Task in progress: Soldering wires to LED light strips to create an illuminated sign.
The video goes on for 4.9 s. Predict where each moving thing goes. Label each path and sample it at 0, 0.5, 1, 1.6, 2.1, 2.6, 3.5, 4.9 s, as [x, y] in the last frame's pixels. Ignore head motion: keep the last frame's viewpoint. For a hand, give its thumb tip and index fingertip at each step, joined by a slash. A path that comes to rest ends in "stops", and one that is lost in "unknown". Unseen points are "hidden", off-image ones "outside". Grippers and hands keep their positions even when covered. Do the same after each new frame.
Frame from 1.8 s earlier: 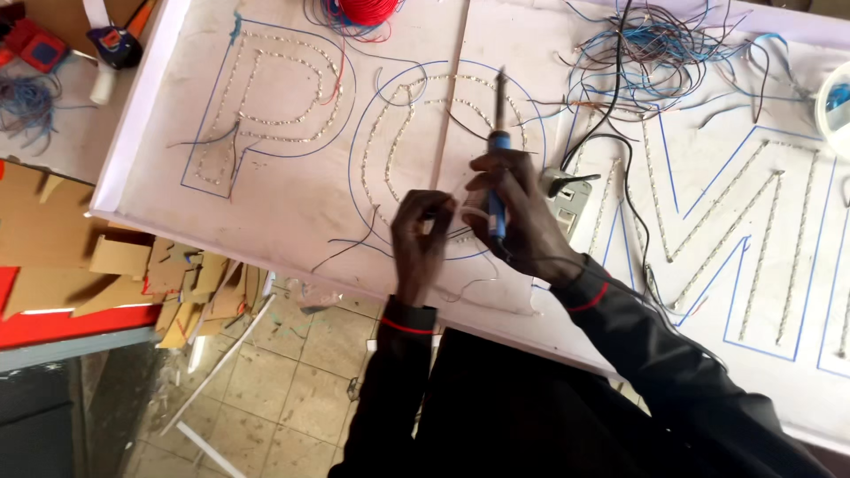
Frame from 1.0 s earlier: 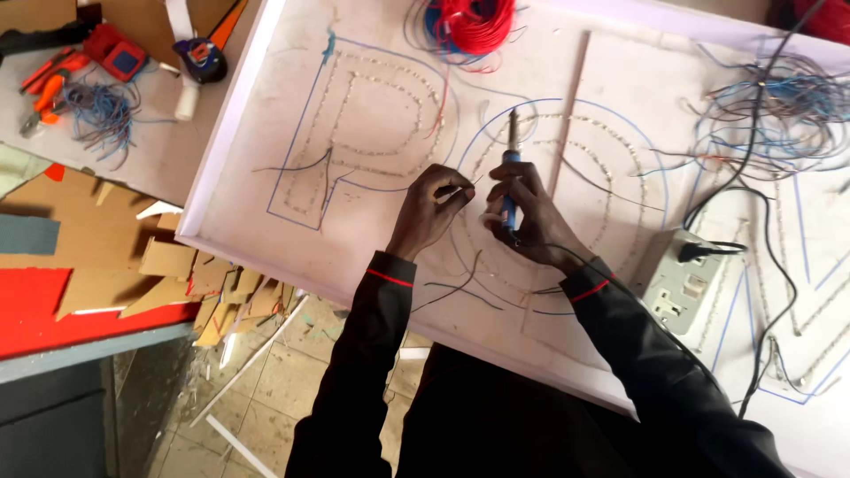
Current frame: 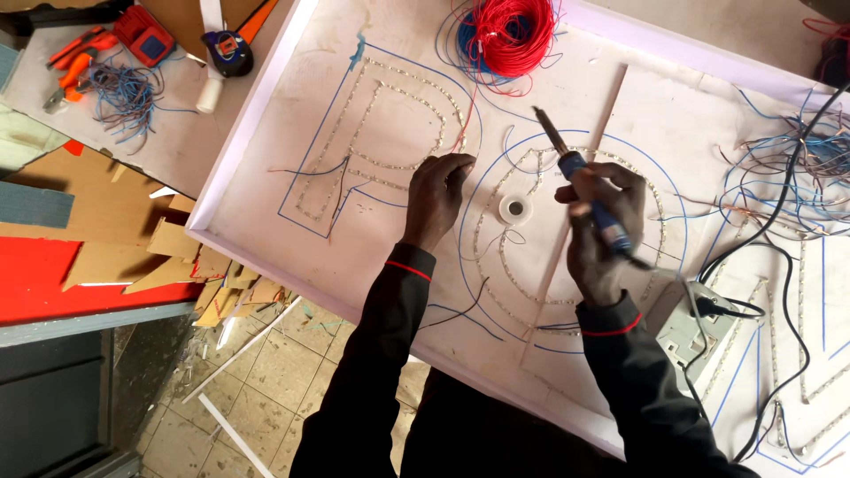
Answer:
soldering iron with blue handle: [575, 169] [588, 162] [549, 172] [549, 183] [547, 194] [536, 201] stops
short blue wire: [480, 192] [482, 183] hidden hidden [468, 171] stops
left hand: [466, 165]/[473, 162] [476, 189]/[480, 181] [476, 168]/[478, 170] [472, 169]/[469, 167] [461, 166]/[461, 170] [466, 168]/[460, 176] stops
right hand: [562, 201]/[571, 172] [601, 180]/[595, 176] [559, 193]/[554, 184] [568, 202]/[562, 194] [568, 214]/[562, 206] [551, 225]/[546, 215] [541, 227]/[540, 215] [541, 227]/[538, 216]

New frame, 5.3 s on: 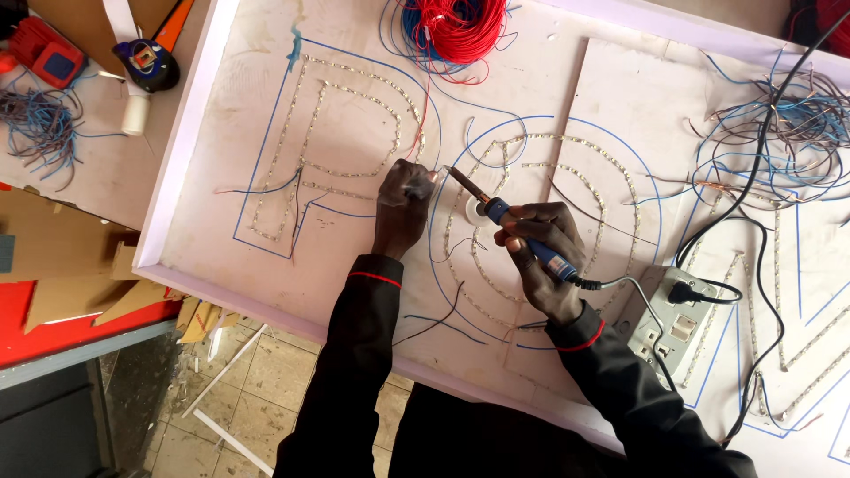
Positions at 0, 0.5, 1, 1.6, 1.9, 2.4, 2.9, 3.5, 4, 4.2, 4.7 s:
soldering iron with blue handle: [498, 211] [499, 212] [498, 212] [504, 212] [523, 204] [673, 133] [606, 177] [520, 161] [531, 173] [562, 192] [625, 250]
small white solder spool: [478, 210] [478, 210] [478, 210] [478, 210] [478, 210] [478, 210] [478, 210] [478, 210] [496, 218] [519, 236] [559, 288]
short blue wire: [434, 174] [436, 174] [435, 173] [436, 171] [436, 170] hidden hidden [449, 183] [476, 196] hidden hidden
left hand: [430, 173]/[425, 183] [427, 171]/[425, 185] [429, 173]/[427, 183] [430, 174]/[426, 183] [428, 171]/[427, 181] [416, 170]/[416, 179] [431, 181]/[438, 172] [448, 182]/[454, 180] [473, 195]/[477, 192] [492, 217]/[495, 211] [537, 246]/[539, 239]
right hand: [512, 240]/[507, 227] [513, 239]/[508, 226] [512, 239]/[507, 226] [518, 241]/[514, 225] [541, 233]/[535, 216] [716, 152]/[686, 165] [567, 212]/[573, 191] [465, 225]/[469, 182] [490, 225]/[488, 195] [514, 240]/[513, 213] [545, 289]/[571, 258]

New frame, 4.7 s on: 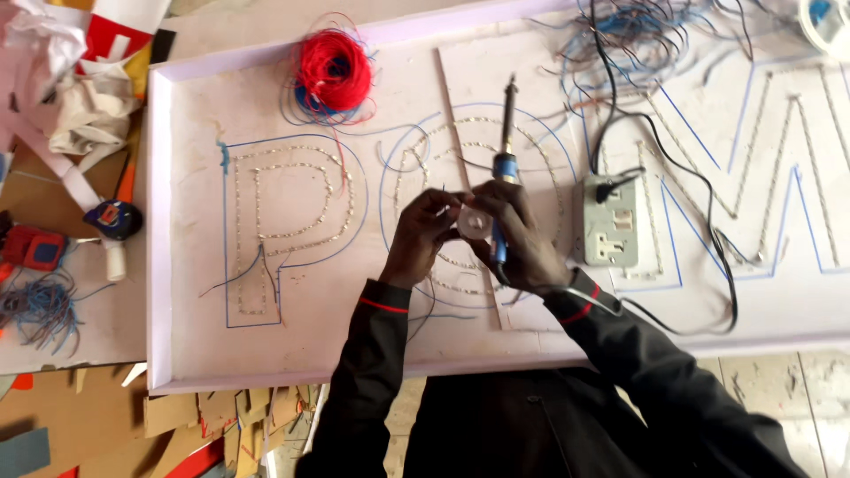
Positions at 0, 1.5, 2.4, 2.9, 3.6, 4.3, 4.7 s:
soldering iron with blue handle: [505, 169] outside outside outside outside outside outside
small white solder spool: [474, 223] outside outside outside outside hidden hidden
left hand: [457, 208]/[457, 202] outside outside outside outside outside outside
right hand: [468, 231]/[468, 195] outside outside outside outside outside outside

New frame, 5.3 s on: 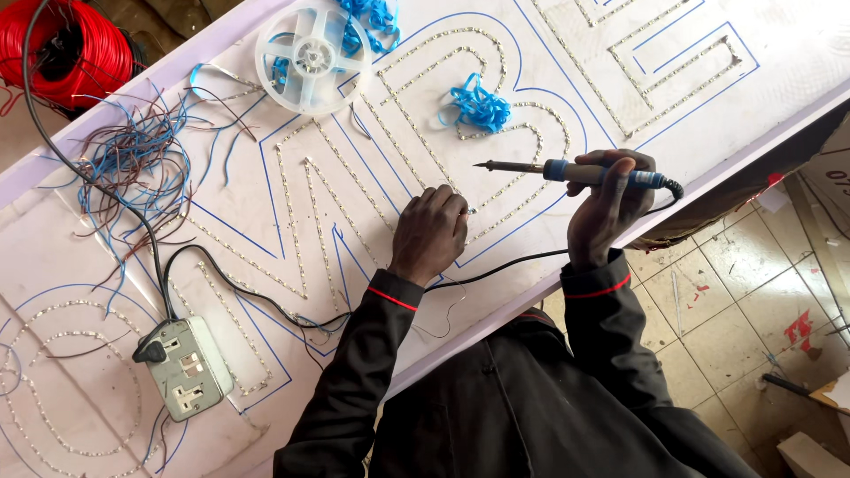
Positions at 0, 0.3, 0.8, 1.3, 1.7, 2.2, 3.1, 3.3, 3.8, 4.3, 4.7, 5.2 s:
soldering iron with blue handle: [559, 170] [559, 175] [559, 174] [573, 175] [569, 190] [561, 204] [556, 202] [553, 204] [548, 206] [549, 210] stops
right hand: [633, 161]/[608, 155] [634, 162]/[609, 157] [631, 158]/[608, 156] [648, 166]/[624, 163] [641, 180]/[618, 176] [630, 188]/[608, 185] [630, 188]/[606, 182] [624, 189]/[602, 184] [611, 201]/[594, 193] [610, 209]/[592, 199] [608, 209]/[589, 200] [603, 210]/[586, 201]

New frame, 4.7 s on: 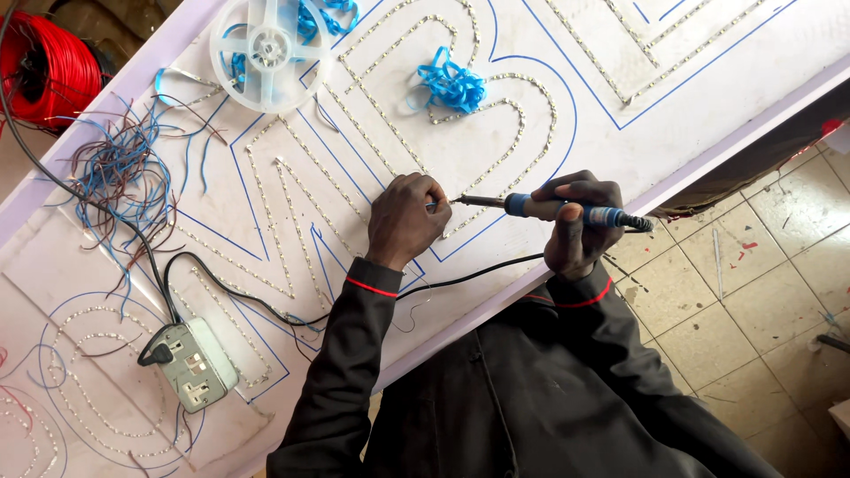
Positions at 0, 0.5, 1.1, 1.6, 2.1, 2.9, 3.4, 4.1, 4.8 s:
soldering iron with blue handle: [521, 204] [520, 205] [517, 205] [520, 204] [542, 191] [552, 182] [552, 189] [525, 186] [516, 146]
short blue wire: [442, 203] [445, 200] [443, 198] [449, 199] hidden hidden hidden [444, 221] [425, 213]
right hand: [575, 207]/[563, 192] [570, 208]/[559, 193] [565, 209]/[554, 194] [571, 210]/[559, 194] [611, 209]/[593, 186] [632, 205]/[619, 173] [627, 215]/[612, 186] [600, 202]/[582, 176] [571, 179]/[560, 154]

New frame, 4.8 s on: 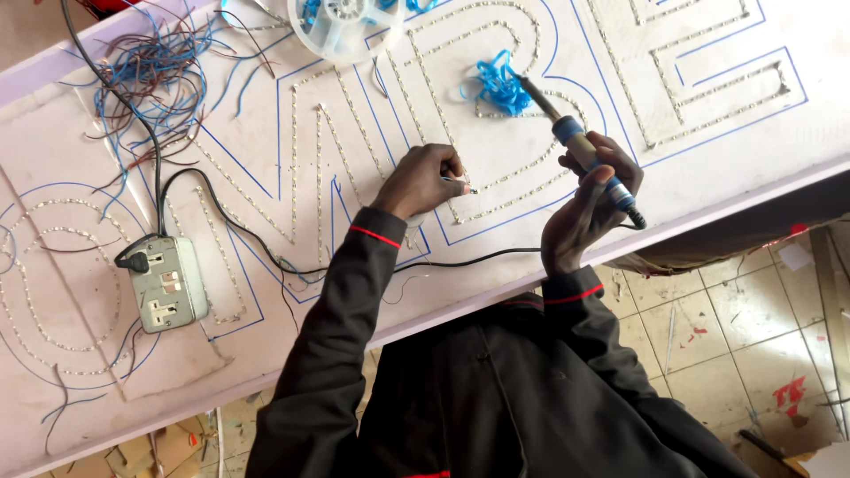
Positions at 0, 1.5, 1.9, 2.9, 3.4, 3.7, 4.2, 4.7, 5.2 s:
soldering iron with blue handle: [570, 131] [375, 187] [344, 185] [327, 194] [315, 197] [315, 199] [248, 171] [237, 110] [270, 107]
short blue wire: [460, 181] hidden hidden [378, 188] stops
small bunch of blue and brown wire offcuts: hidden hidden hidden hidden hidden [168, 104] [206, 157] [206, 173] [183, 164]
left hand: [461, 188]/[460, 177] [365, 234]/[371, 215] [301, 197]/[295, 173] [239, 115]/[244, 130] [252, 123]/[236, 106] [232, 111]/[189, 87] [268, 184]/[258, 168] [202, 164]/[197, 161] [246, 162]/[246, 157]
right hand: [614, 170]/[604, 152] [418, 192]/[416, 188] [362, 213]/[380, 202] [320, 241]/[330, 223] [303, 240]/[310, 224] [304, 238]/[314, 226] [245, 219]/[252, 211] [235, 154]/[220, 156] [262, 148]/[249, 148]

